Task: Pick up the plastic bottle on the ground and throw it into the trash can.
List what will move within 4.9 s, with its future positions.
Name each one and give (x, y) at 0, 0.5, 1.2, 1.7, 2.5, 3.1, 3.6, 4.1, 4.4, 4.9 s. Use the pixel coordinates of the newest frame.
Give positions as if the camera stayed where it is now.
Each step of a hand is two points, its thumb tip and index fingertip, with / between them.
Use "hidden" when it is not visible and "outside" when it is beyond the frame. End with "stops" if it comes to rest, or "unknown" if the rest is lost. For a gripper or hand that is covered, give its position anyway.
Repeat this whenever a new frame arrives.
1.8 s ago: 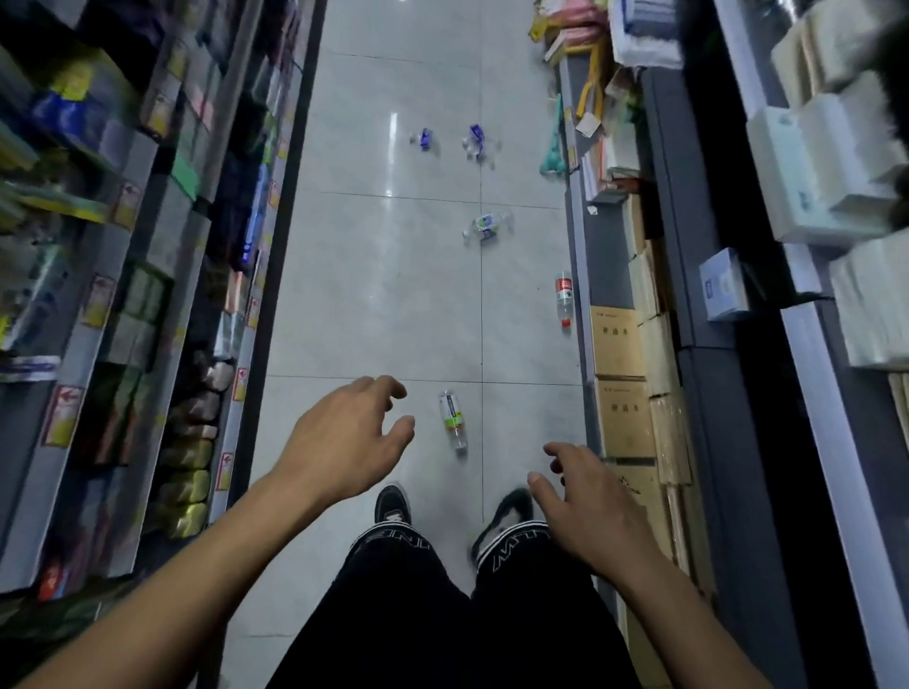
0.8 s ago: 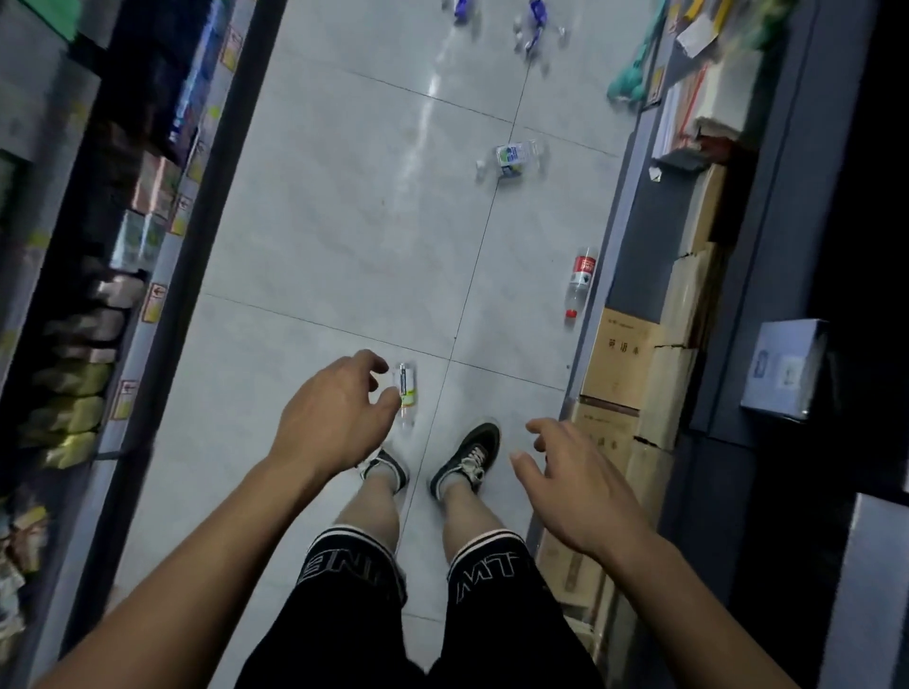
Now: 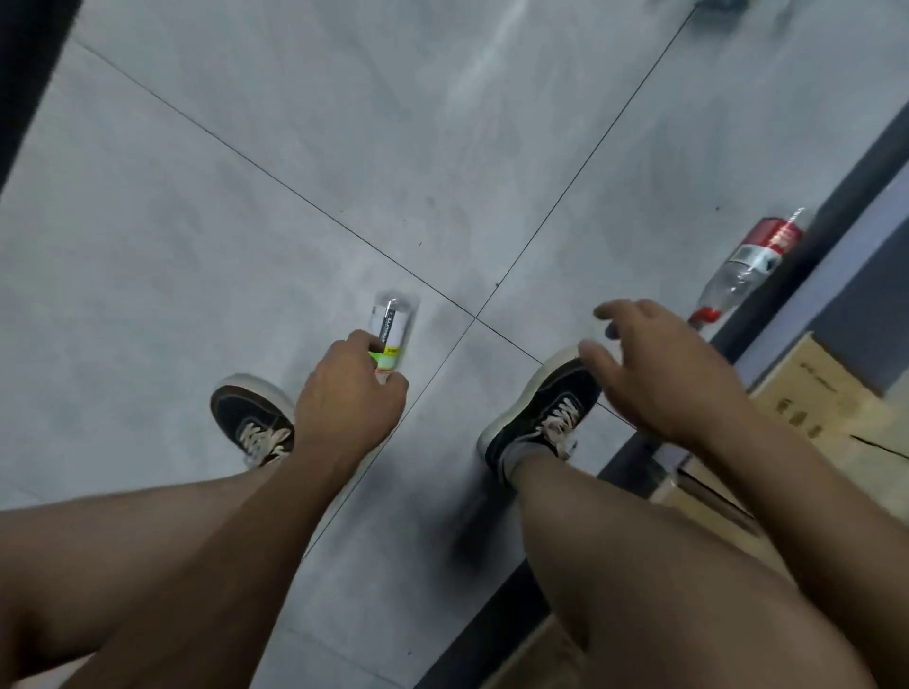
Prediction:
clear bottle with white, black and green label: (386, 341) (387, 320) (535, 233) (582, 238) (494, 232) hidden hidden hidden hidden hidden
clear bottle with red label and red cap: (750, 264) (750, 264) (750, 264) (764, 252) (665, 238) hidden hidden hidden hidden hidden
left hand: (391, 367)/(378, 343) (412, 324)/(375, 300) (562, 254)/(545, 214) (611, 261)/(601, 221) (525, 261)/(499, 207) unknown
right hand: (580, 336)/(595, 303) (518, 298)/(525, 280) (653, 275)/(687, 252) (719, 270)/(782, 266) (637, 283)/(696, 242) unknown

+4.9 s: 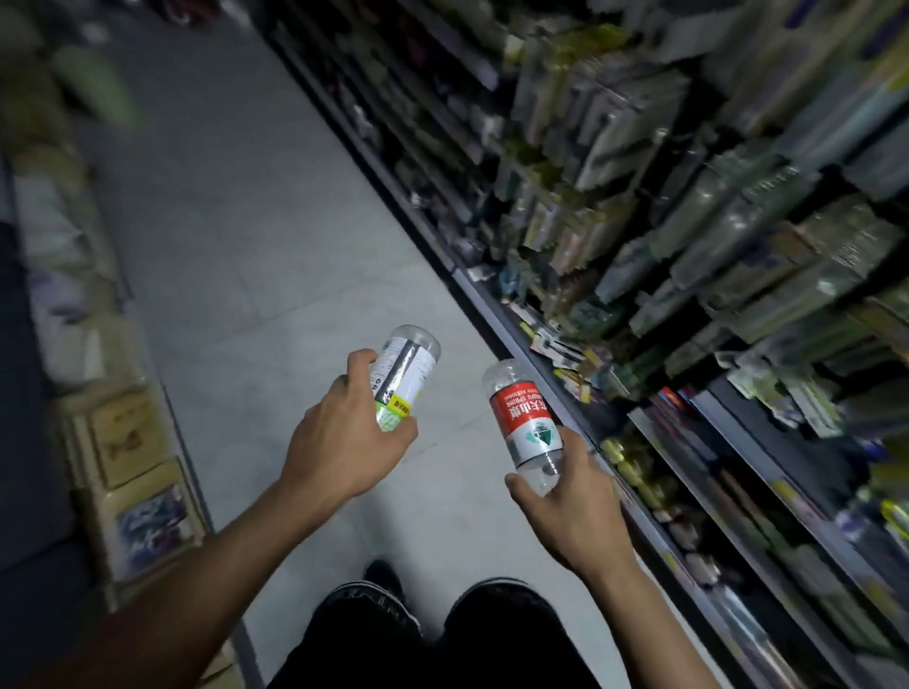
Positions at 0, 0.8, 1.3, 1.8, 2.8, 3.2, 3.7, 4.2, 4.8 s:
clear bottle with white, black and green label: (399, 381) (359, 310) (313, 306) (198, 197) (174, 3) outside outside outside outside
clear bottle with red label and red cap: (527, 425) (475, 290) (427, 229) (297, 144) (264, 7) outside outside outside outside
left hand: (408, 415)/(374, 359) (385, 332)/(329, 297) (346, 327)/(282, 297) (228, 220)/(168, 191) (192, 20)/outside (139, 6)/outside outside outside outside
right hand: (509, 476)/(551, 429) (480, 338)/(492, 293) (439, 269)/(444, 242) (316, 184)/(327, 160) (274, 41)/(288, 28) outside outside outside outside

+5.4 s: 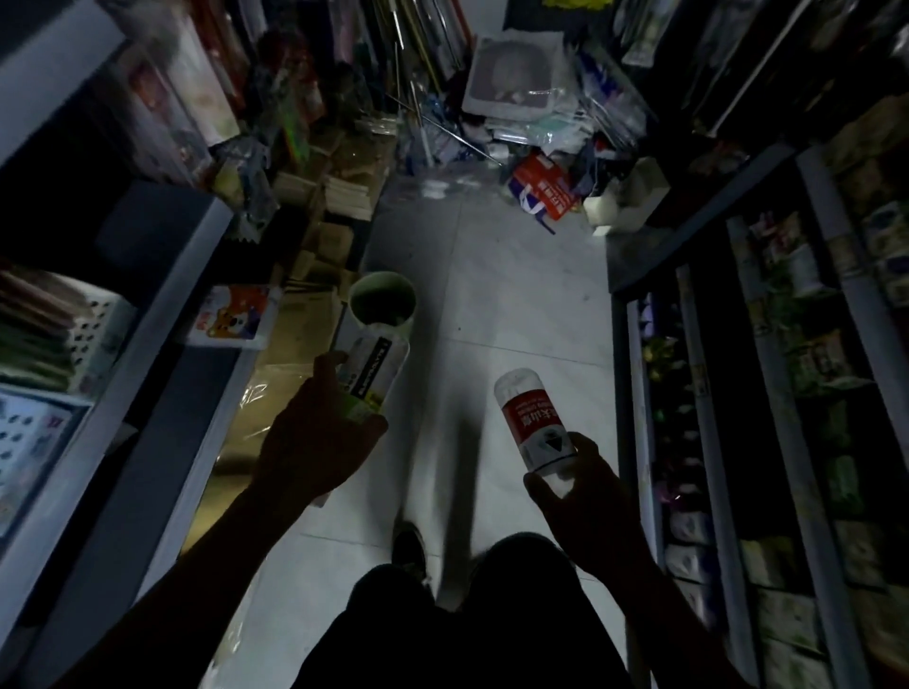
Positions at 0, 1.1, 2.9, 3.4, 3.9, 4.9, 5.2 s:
clear bottle with white, black and green label: (369, 374) (331, 224) (380, 296) (380, 296) (380, 296) hidden hidden
clear bottle with red label and red cap: (535, 429) (441, 216) (400, 287) (400, 287) (400, 287) hidden hidden
left hand: (383, 418)/(344, 353) (352, 195)/(313, 165) (376, 265)/(372, 271) (375, 199)/(364, 203) (346, 169)/(324, 171) (474, 454)/(456, 491) (571, 520)/(564, 564)
right hand: (525, 476)/(564, 432) (436, 203)/(460, 184) (402, 272)/(412, 272) (403, 192)/(408, 192) (397, 146)/(392, 142) (430, 349)/(382, 359) (476, 418)/(432, 444)

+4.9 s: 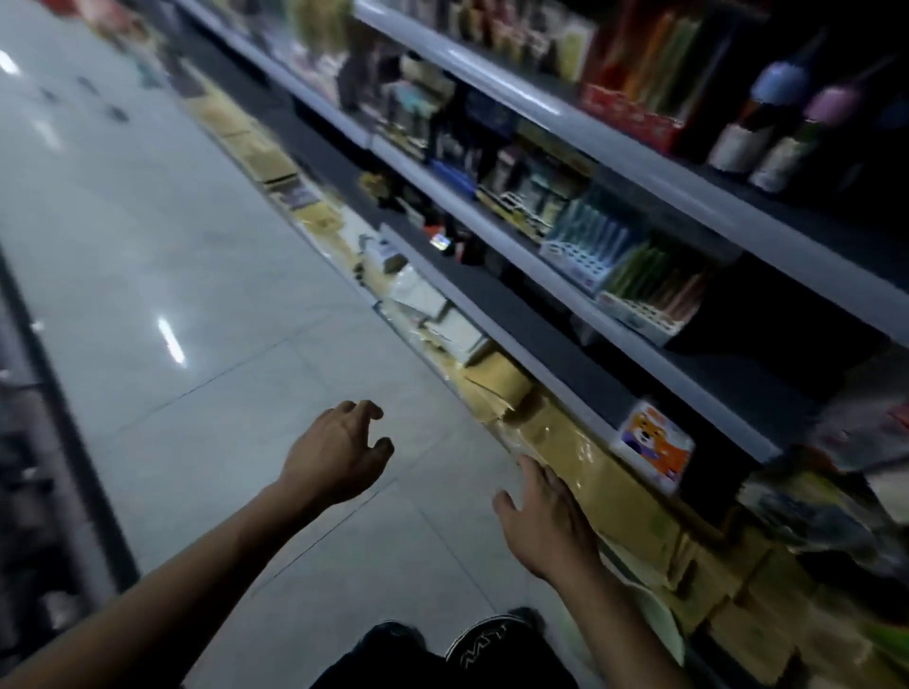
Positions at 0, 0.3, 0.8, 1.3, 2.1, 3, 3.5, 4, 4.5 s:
left hand: (387, 434)/(379, 408) (280, 455)/(268, 432) (270, 453)/(251, 437) (278, 460)/(253, 449) (87, 342)/(76, 342) (74, 160)/(67, 164) outside outside outside
right hand: (496, 483)/(518, 448) (409, 466)/(423, 429) (400, 434)/(404, 401) (375, 392)/(371, 365) (225, 307)/(232, 291) (185, 172)/(195, 171) (74, 104)/(84, 103) (61, 74)/(76, 77) (77, 28)/(90, 33)

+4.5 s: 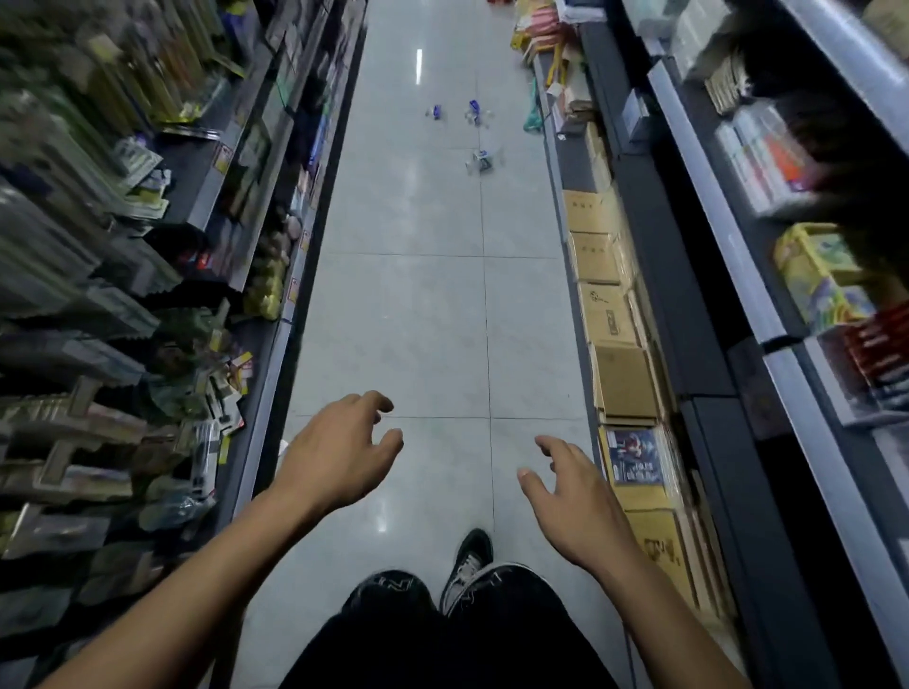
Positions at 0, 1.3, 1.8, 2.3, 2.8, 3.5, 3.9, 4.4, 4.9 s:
left hand: (395, 424)/(389, 398) (404, 101)/(401, 102) (444, 34)/(438, 39) outside/(394, 5) outside outside outside outside outside
right hand: (525, 463)/(537, 432) (486, 141)/(497, 138) (511, 57)/(516, 60) outside outside outside outside outside outside

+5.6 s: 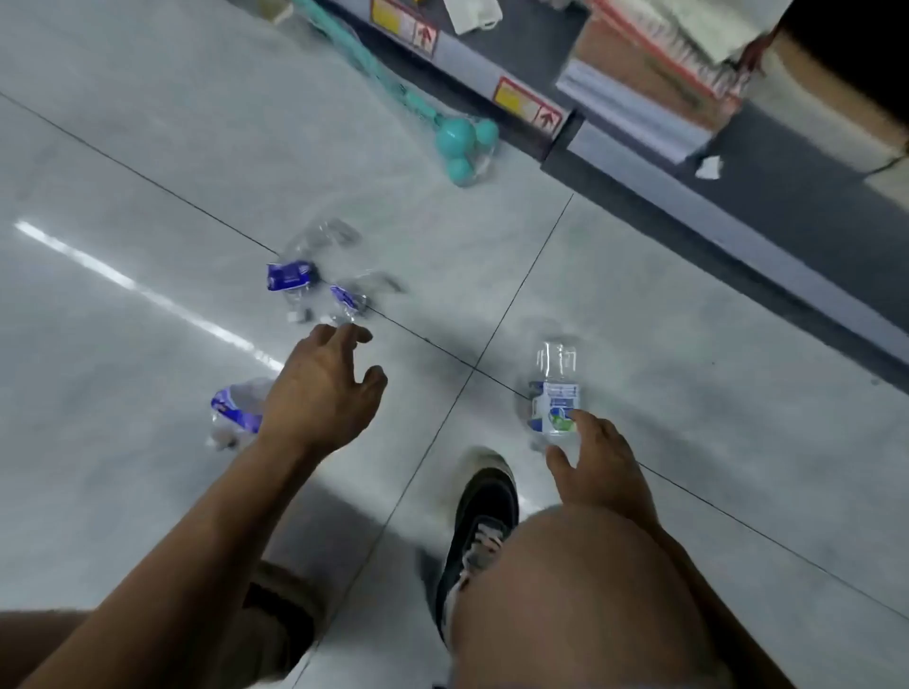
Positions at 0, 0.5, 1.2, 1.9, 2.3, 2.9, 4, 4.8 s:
crushed clear bottle with small blue label: (355, 298) (355, 298) (364, 330) hidden hidden hidden hidden hidden
left hand: (376, 369)/(366, 336) (375, 325)/(364, 264) (372, 341)/(356, 322) unknown
right hand: (550, 443)/(571, 410) (525, 404)/(577, 366) (515, 402)/(557, 350) unknown

